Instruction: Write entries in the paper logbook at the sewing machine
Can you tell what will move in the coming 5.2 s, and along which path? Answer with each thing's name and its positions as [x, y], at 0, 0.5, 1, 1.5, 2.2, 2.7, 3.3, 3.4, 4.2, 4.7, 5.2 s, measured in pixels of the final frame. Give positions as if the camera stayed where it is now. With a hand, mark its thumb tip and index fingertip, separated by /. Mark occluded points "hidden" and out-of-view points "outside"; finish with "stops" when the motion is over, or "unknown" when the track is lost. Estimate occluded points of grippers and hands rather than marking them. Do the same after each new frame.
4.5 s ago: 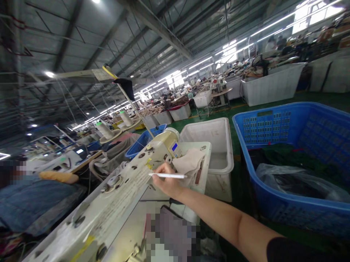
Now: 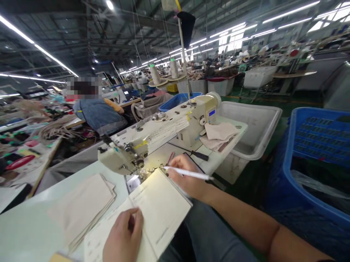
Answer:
white pen: [188, 173] [149, 182] [151, 186] [149, 191] [148, 192] [149, 189] [148, 190] [149, 190] [156, 182] [152, 187] [152, 188]
right hand: [169, 169]/[172, 167] [138, 199]/[143, 196] [137, 198]/[144, 194] [134, 204]/[142, 200] [136, 204]/[143, 199] [136, 202]/[143, 198] [137, 203]/[143, 199] [137, 202]/[143, 198] [144, 191]/[149, 189] [138, 200]/[146, 196] [139, 200]/[146, 196]

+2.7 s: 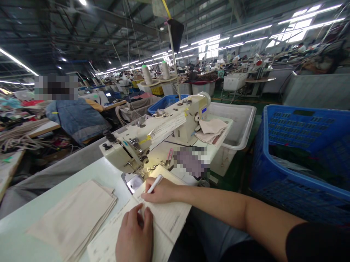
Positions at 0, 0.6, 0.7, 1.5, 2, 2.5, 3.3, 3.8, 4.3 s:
white pen: [154, 185] [153, 186] [154, 185] [159, 177] [157, 182] [156, 183] [157, 183] [157, 182] [160, 177]
right hand: [142, 199]/[149, 194] [143, 200]/[149, 195] [143, 199]/[149, 194] [149, 187]/[154, 185] [144, 196]/[152, 191] [145, 196]/[152, 191] [146, 195]/[152, 190] [147, 194]/[153, 189] [147, 188]/[153, 185]

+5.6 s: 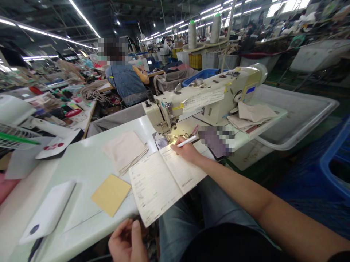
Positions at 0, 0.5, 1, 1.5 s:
left hand: [138, 220]/[129, 222] [146, 215]/[135, 211] unknown

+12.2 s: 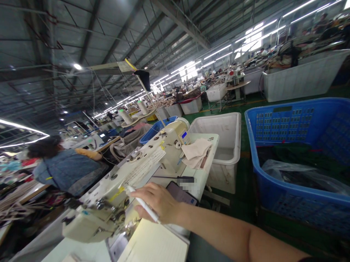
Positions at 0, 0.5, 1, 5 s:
white pen: [144, 205] [147, 224] [163, 227] [195, 208]
right hand: [136, 210]/[129, 198] [136, 228]/[132, 217] [147, 251]/[150, 250] [188, 202]/[182, 202]

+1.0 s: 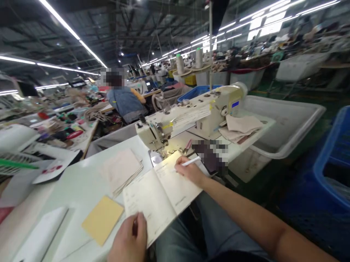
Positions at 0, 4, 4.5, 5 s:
white pen: [189, 162] [220, 164] [222, 163] [225, 169]
right hand: [175, 168]/[177, 169] [216, 157]/[210, 154] [217, 157]/[212, 153] [217, 162]/[212, 158]

